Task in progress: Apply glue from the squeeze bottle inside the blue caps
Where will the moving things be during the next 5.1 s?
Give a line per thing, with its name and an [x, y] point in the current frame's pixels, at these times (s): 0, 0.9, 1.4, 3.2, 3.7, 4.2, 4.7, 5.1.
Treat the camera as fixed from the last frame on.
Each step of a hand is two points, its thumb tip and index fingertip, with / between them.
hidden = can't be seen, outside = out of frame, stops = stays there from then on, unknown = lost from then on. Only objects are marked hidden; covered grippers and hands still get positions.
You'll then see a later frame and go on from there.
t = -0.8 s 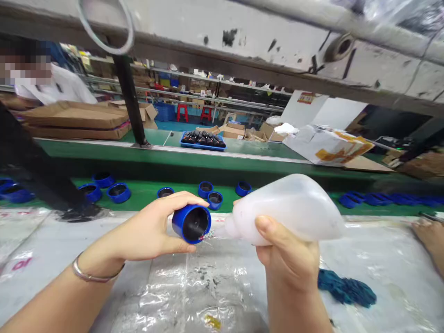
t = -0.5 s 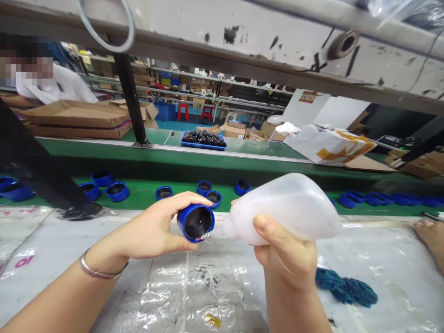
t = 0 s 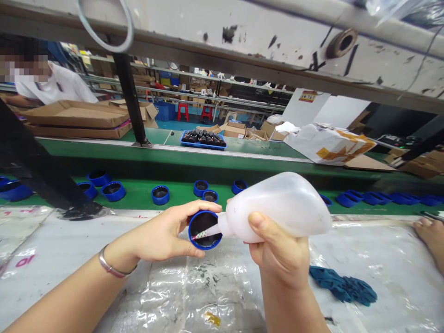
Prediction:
translucent white squeeze bottle: [276, 208] [284, 207] [288, 211] [309, 206] [309, 206] [318, 205] [310, 203] [295, 206]
blue cap with black interior: [205, 229] [213, 230] [212, 229] [185, 209] [156, 193] [151, 193] [142, 192] [142, 192]
blue cap with black interior: [201, 188] [201, 188] [201, 188] [201, 188] [201, 188] [170, 186] [181, 197] [192, 222]
left hand: [208, 259]/[222, 211] [226, 267]/[212, 221] [226, 260]/[207, 222] [201, 223]/[197, 207] [164, 199]/[154, 185] [175, 185]/[175, 177] [189, 210]/[183, 191] [197, 245]/[202, 217]
right hand: [249, 213]/[250, 214] [252, 205]/[265, 208] [253, 216]/[266, 208] [294, 204]/[290, 211] [287, 204]/[283, 197] [294, 203]/[290, 194] [285, 198]/[287, 196] [267, 201]/[273, 202]

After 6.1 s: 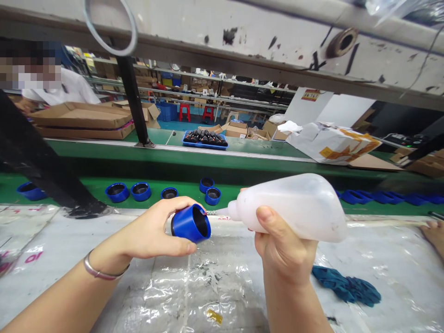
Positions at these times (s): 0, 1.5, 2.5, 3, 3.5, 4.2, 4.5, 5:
translucent white squeeze bottle: [290, 206] [293, 205] [296, 206] [291, 207] [280, 207] [285, 204] [287, 206] [294, 207]
blue cap with black interior: [191, 224] [192, 224] [194, 221] [196, 220] [206, 232] [213, 236] [211, 235] [210, 234]
left hand: [195, 249]/[203, 224] [196, 250]/[205, 211] [199, 245]/[207, 205] [201, 242]/[209, 205] [209, 253]/[222, 214] [217, 268]/[222, 223] [220, 269]/[211, 227] [221, 269]/[209, 226]
right hand: [258, 202]/[261, 205] [265, 209]/[273, 213] [264, 209]/[270, 213] [263, 210]/[262, 206] [253, 211]/[253, 210] [255, 203]/[264, 214] [251, 205]/[266, 210] [255, 204]/[269, 209]

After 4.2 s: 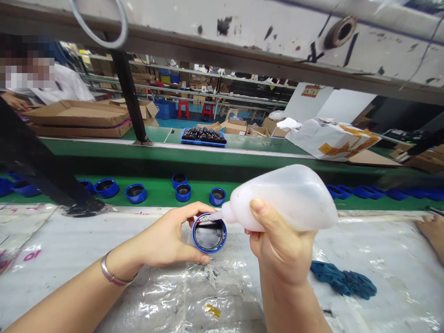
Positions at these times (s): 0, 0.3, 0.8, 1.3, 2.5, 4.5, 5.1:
translucent white squeeze bottle: [281, 199] [283, 201] [290, 202] [282, 203] [289, 198] [282, 196] [294, 202]
blue cap with black interior: [209, 232] [208, 231] [206, 230] [206, 231] [154, 189] [110, 183] [110, 183]
blue cap with black interior: [179, 179] [179, 179] [179, 179] [179, 179] [179, 179] [186, 212] [190, 215]
left hand: [214, 263]/[219, 219] [218, 265]/[209, 223] [218, 264]/[206, 222] [218, 265]/[206, 223] [155, 186]/[149, 178] [213, 241]/[212, 206] [211, 239]/[210, 216]
right hand: [251, 199]/[261, 209] [247, 201]/[263, 206] [251, 200]/[265, 205] [248, 202]/[257, 203] [274, 199]/[275, 207] [276, 195]/[290, 180] [261, 196]/[275, 176]

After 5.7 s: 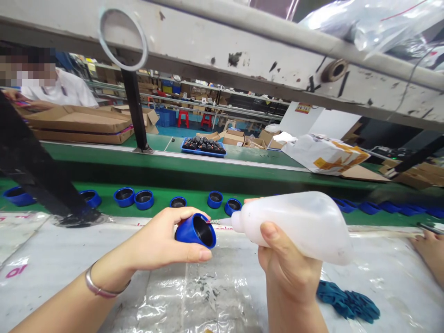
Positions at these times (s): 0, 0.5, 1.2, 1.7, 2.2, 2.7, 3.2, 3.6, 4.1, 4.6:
translucent white squeeze bottle: [294, 223] [298, 222] [301, 220] [297, 221] [288, 221] [293, 220] [294, 226] [315, 226] [307, 227] [335, 224]
blue cap with black interior: [196, 232] [195, 233] [194, 231] [201, 231] [214, 246] [218, 246] [215, 244] [212, 243] [210, 240] [198, 231]
left hand: [213, 258]/[211, 229] [210, 259]/[209, 226] [208, 262]/[208, 215] [208, 263]/[214, 213] [215, 280]/[226, 221] [221, 286]/[225, 230] [226, 283]/[213, 231] [225, 277]/[210, 229] [222, 274]/[208, 227] [209, 248]/[200, 225]
right hand: [260, 221]/[264, 217] [263, 222]/[269, 218] [272, 219]/[274, 216] [269, 224]/[269, 203] [261, 222]/[258, 219] [264, 217]/[271, 215] [256, 225]/[270, 212] [277, 218]/[285, 217] [263, 222]/[282, 224] [296, 214]/[317, 203]

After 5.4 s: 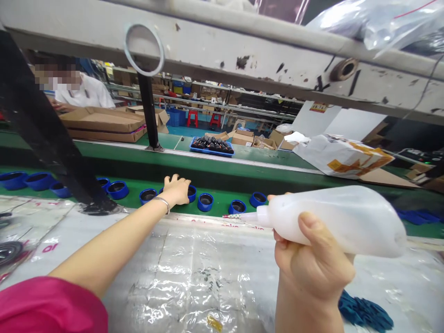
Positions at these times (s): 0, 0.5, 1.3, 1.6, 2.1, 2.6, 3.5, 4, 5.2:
translucent white squeeze bottle: [333, 218] [321, 215] [296, 217] [299, 218] [301, 217] [302, 217] [307, 216] [303, 218] [303, 216]
blue cap with black interior: [177, 204] [158, 192] stops
blue cap with black interior: [190, 192] [206, 212] [206, 224] [207, 225] [205, 224] [205, 225] [206, 222] [211, 222] [226, 236]
left hand: [193, 192]/[191, 184] [210, 231]/[208, 210] [213, 255]/[215, 230] [211, 253]/[216, 227] [207, 253]/[215, 225] [205, 251]/[216, 223] [208, 239]/[220, 211] [213, 243]/[223, 210] [227, 275]/[232, 226]
right hand: [300, 211]/[309, 208] [293, 206]/[300, 205] [265, 214]/[267, 211] [264, 215]/[270, 211] [268, 213]/[277, 213] [269, 213]/[281, 214] [274, 215]/[277, 218] [272, 220]/[272, 214] [270, 210]/[278, 216]

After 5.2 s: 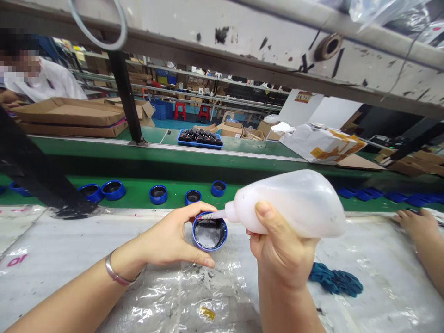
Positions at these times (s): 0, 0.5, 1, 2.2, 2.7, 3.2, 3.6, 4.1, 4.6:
translucent white squeeze bottle: [288, 203] [290, 211] [311, 209] [297, 209] [292, 210] [319, 212] [301, 210] [280, 209] [309, 207]
blue cap with black interior: [210, 231] [207, 229] [204, 226] [195, 216] [194, 217] [198, 216] [198, 214] [199, 214] [201, 210]
left hand: [216, 268]/[220, 218] [218, 269]/[213, 221] [217, 265]/[210, 217] [208, 237]/[204, 203] [206, 234]/[205, 205] [202, 227]/[209, 202] [205, 226]/[209, 200] [206, 232]/[209, 200] [208, 233]/[205, 203]
right hand: [256, 200]/[264, 205] [250, 213]/[272, 196] [267, 205]/[276, 199] [255, 206]/[271, 211] [249, 209]/[270, 210] [275, 207]/[293, 196] [266, 211]/[268, 206] [245, 214]/[249, 216] [278, 202]/[296, 190]

